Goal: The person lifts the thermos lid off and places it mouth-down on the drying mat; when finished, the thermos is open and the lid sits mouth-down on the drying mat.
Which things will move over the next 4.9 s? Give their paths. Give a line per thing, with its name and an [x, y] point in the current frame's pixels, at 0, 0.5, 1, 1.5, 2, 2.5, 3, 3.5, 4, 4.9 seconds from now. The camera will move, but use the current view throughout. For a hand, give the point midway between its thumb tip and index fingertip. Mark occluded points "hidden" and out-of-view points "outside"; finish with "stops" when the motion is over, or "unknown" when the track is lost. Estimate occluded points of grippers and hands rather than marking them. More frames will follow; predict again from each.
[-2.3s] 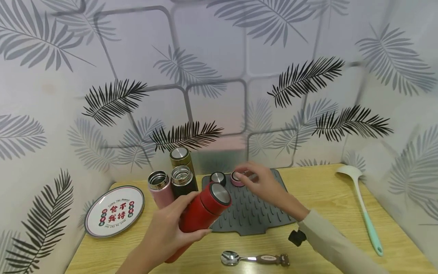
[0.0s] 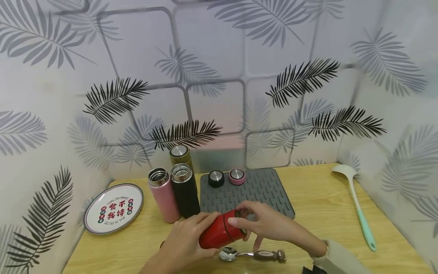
red thermos body: [203, 237] [200, 235] [201, 233] [201, 233] [200, 233] [195, 231] [193, 230] [195, 232] [195, 233] [199, 230]
red thermos lid: [235, 224] [231, 223] [231, 219] [233, 220] [232, 219] [233, 221] [229, 220] [230, 219] [232, 221] [234, 213]
left hand: [222, 223] [218, 222] [218, 219] [219, 220] [220, 219] [219, 219] [217, 220] [217, 219] [217, 219] [214, 218]
right hand: [231, 211] [229, 217] [230, 199] [230, 210] [228, 212] [231, 207] [227, 214] [229, 201] [230, 204] [233, 209]

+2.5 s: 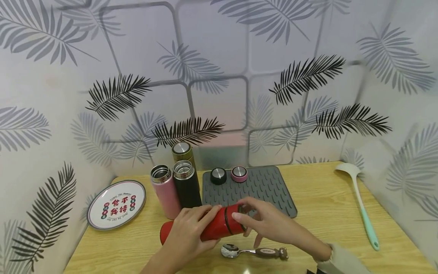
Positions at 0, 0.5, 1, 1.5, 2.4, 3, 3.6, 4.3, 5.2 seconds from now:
red thermos body: [197, 228] [195, 228] [197, 229] [198, 230] [201, 227] [201, 221] [199, 216] [195, 212] [176, 210]
red thermos lid: [235, 218] [232, 218] [232, 217] [234, 219] [236, 211] [260, 175] stops
left hand: [221, 216] [219, 217] [219, 216] [220, 217] [216, 215] [211, 210] [208, 206] [201, 203] [179, 195]
right hand: [234, 204] [230, 212] [232, 199] [233, 202] [235, 207] [257, 169] [255, 165] [254, 168] [254, 169]

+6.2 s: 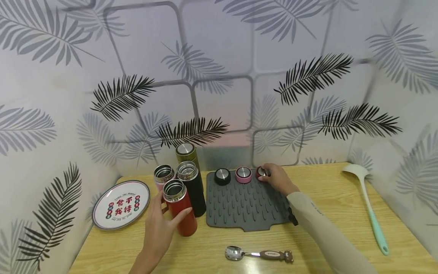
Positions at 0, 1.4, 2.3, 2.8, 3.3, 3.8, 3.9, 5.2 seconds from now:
gold thermos body: [190, 160] [191, 161] [191, 159] [178, 120] [192, 174] [208, 203] [213, 203] [226, 208]
gold thermos lid: [185, 150] [186, 150] [184, 138] [144, 87] [188, 125] [237, 183] [241, 189] [252, 192]
left hand: [184, 193] [192, 143] [193, 141] [157, 95] [193, 132] [235, 182] [238, 186] [241, 198]
right hand: [259, 169] [258, 170] [259, 170] [259, 170] [259, 170] [256, 159] [252, 160] [242, 188]

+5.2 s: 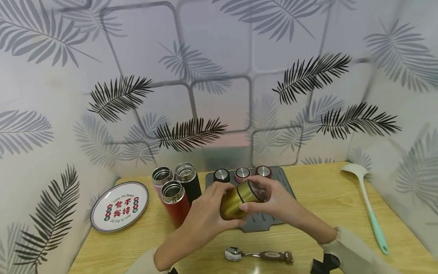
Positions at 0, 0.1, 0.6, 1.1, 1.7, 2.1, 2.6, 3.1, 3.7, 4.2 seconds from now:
gold thermos body: [225, 209] [226, 210] [226, 215] [221, 221] [223, 226] [221, 222] [221, 223] stops
gold thermos lid: [250, 192] [251, 194] [252, 202] [250, 203] [251, 203] [249, 204] [251, 204] stops
left hand: [239, 199] [240, 200] [242, 204] [242, 205] [243, 207] stops
right hand: [241, 188] [241, 190] [246, 189] [247, 198] [246, 190] [246, 196] [248, 178] [245, 194] [245, 198] [247, 191]

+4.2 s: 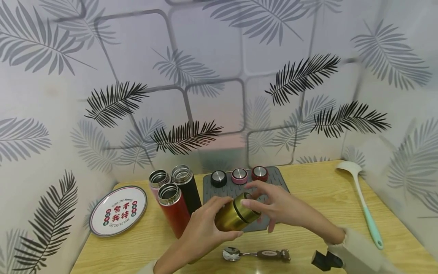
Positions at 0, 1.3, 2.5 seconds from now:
gold thermos body: [219, 225] [217, 226] [120, 201]
gold thermos lid: [247, 206] [247, 201] [273, 184]
left hand: [238, 209] [237, 208] [125, 182]
right hand: [242, 190] [243, 196] [265, 181]

